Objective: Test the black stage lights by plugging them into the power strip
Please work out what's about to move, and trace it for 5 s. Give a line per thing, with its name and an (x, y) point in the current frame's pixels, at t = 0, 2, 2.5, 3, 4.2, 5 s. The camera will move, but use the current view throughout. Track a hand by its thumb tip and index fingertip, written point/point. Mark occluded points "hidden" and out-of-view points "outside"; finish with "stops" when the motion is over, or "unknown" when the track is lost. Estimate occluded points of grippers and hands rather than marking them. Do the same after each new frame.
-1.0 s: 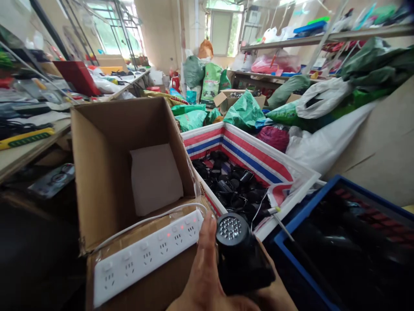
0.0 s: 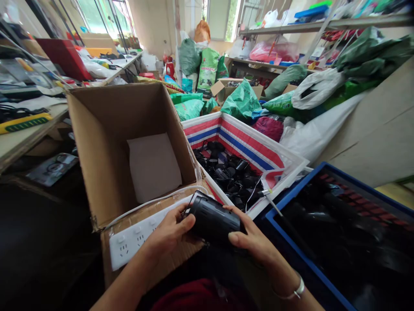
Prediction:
black stage light with cord: hidden (222, 174) (215, 183) (194, 211) (184, 228) (172, 217)
right hand: (235, 235)/(220, 210) (235, 170)/(235, 173) unknown

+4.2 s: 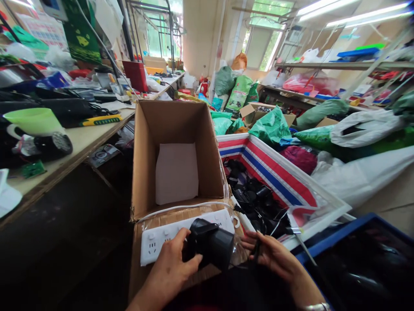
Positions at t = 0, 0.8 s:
black stage light with cord: (211, 243) (200, 228)
left hand: (198, 252)/(197, 244) (188, 236)/(178, 229)
right hand: (256, 232)/(248, 237) (261, 230)/(263, 232)

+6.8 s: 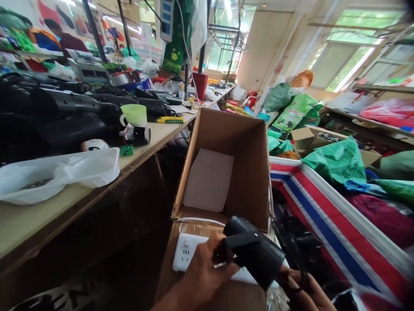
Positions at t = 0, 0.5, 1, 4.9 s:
black stage light with cord: (252, 251) (271, 281) (277, 296) hidden
left hand: (238, 268)/(233, 253) outside outside/(266, 257) unknown

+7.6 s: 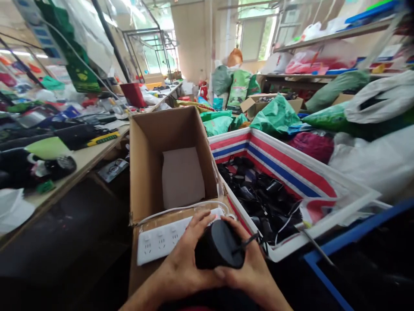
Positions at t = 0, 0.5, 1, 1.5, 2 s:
black stage light with cord: (219, 246) (201, 247) (194, 236) (223, 269) (160, 218)
left hand: (226, 276)/(215, 215) (181, 250)/(186, 237) (176, 242)/(174, 234) (180, 250)/(187, 238) (135, 222)/(140, 208)
right hand: (217, 269)/(223, 219) (208, 264)/(215, 213) (243, 288)/(242, 267) (254, 239)/(251, 232) (228, 218)/(228, 220)

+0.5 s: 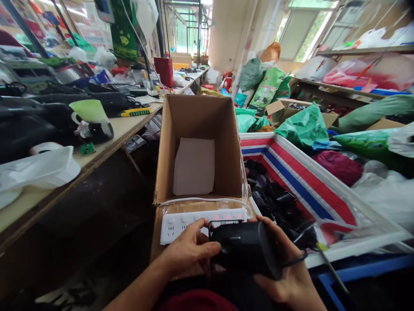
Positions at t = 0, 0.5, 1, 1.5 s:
black stage light with cord: (245, 249) (231, 234) (251, 271) (196, 208)
left hand: (225, 247)/(219, 232) (214, 235)/(207, 226) (230, 248)/(226, 235) (183, 208)/(181, 194)
right hand: (254, 269)/(261, 218) (275, 296)/(269, 275) (274, 247)/(270, 240) (263, 224)/(257, 224)

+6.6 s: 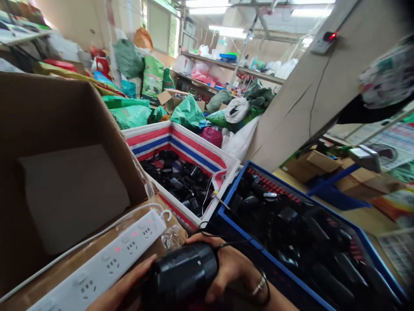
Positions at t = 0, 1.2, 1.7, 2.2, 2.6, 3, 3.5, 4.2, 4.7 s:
black stage light with cord: hidden (176, 182) (176, 184) (170, 193) (142, 232) (137, 252) (115, 250) (106, 245) (110, 245)
right hand: (210, 301)/(191, 241) (179, 192)/(181, 191) (181, 189)/(183, 190) unknown

